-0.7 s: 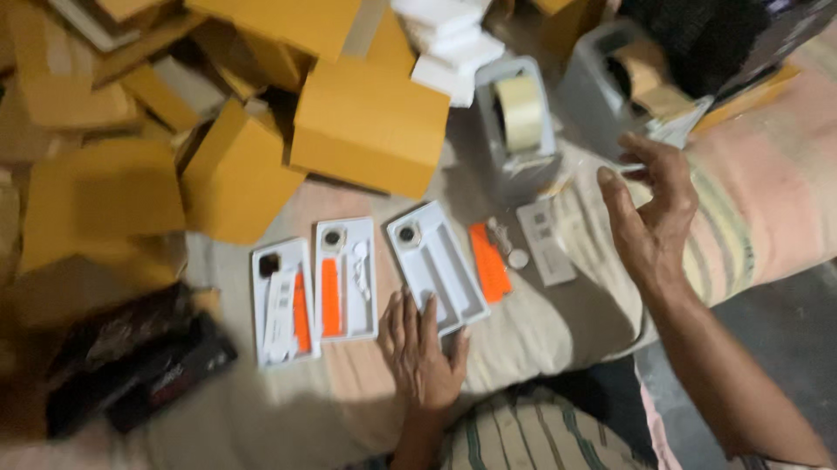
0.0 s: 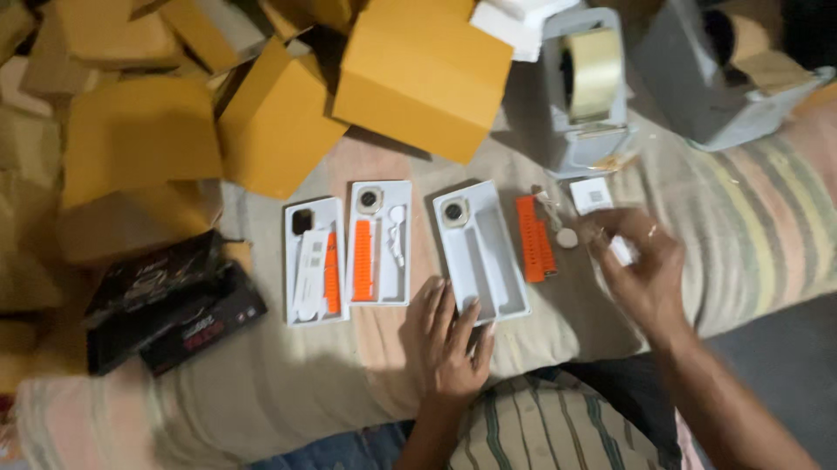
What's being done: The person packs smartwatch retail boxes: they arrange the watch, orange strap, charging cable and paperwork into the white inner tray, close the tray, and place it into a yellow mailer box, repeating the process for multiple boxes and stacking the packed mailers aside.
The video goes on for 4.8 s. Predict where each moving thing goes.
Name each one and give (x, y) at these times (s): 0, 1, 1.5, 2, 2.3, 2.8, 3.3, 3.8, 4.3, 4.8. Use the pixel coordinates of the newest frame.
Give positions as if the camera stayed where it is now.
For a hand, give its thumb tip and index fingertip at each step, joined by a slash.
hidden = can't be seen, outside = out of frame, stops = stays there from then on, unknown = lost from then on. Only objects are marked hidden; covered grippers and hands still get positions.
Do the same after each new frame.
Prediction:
strip of clear tape: hidden (597, 96) (580, 162) (585, 183) (596, 171) (592, 176) (588, 229) (489, 298) (506, 277) (476, 238)
white inner tray with smartwatch: (480, 255) (480, 255) (480, 255) (480, 255) (480, 255) (480, 255) (480, 255) (480, 255) (480, 255) (487, 280)
left hand: (490, 326)/(475, 299) (598, 62)/(555, 91) (556, 155)/(559, 181) (568, 152)/(581, 164) (604, 146)/(600, 158) (601, 158)/(593, 162) (568, 215)/(577, 198) (455, 290)/(460, 254) (454, 301)/(417, 274) (466, 307)/(455, 286)
right hand: (596, 231)/(595, 222) (615, 95)/(621, 109) (613, 138)/(627, 130) (605, 183)/(642, 160) (600, 186)/(605, 179) (596, 183)/(592, 187) (600, 249)/(590, 223) (531, 316)/(507, 295) (536, 273)/(535, 278) (503, 242)/(509, 246)

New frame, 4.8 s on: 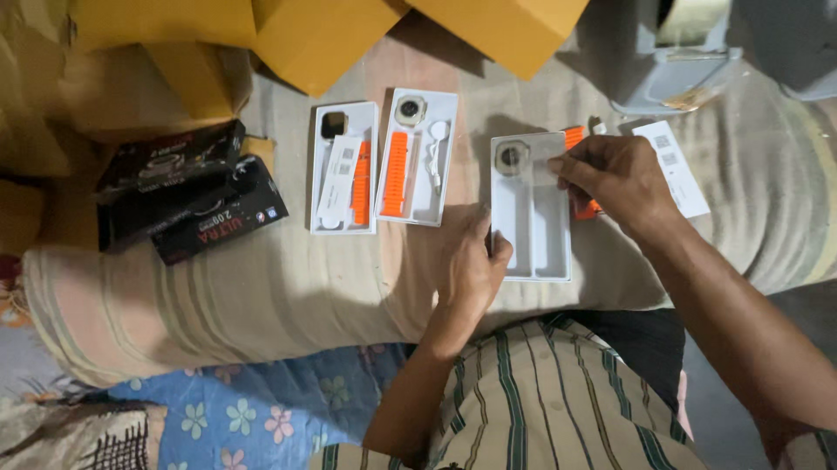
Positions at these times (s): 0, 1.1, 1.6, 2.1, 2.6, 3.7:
left hand: (501, 234)/(491, 212) (482, 230)/(471, 182) (502, 213)/(477, 161) (520, 202)/(499, 139) (512, 200)/(489, 145) (515, 205)/(491, 147)
right hand: (559, 165)/(562, 172) (542, 154)/(549, 155) (541, 151)/(545, 154) (538, 152)/(542, 155) (536, 154)/(542, 152) (535, 145)/(560, 140)

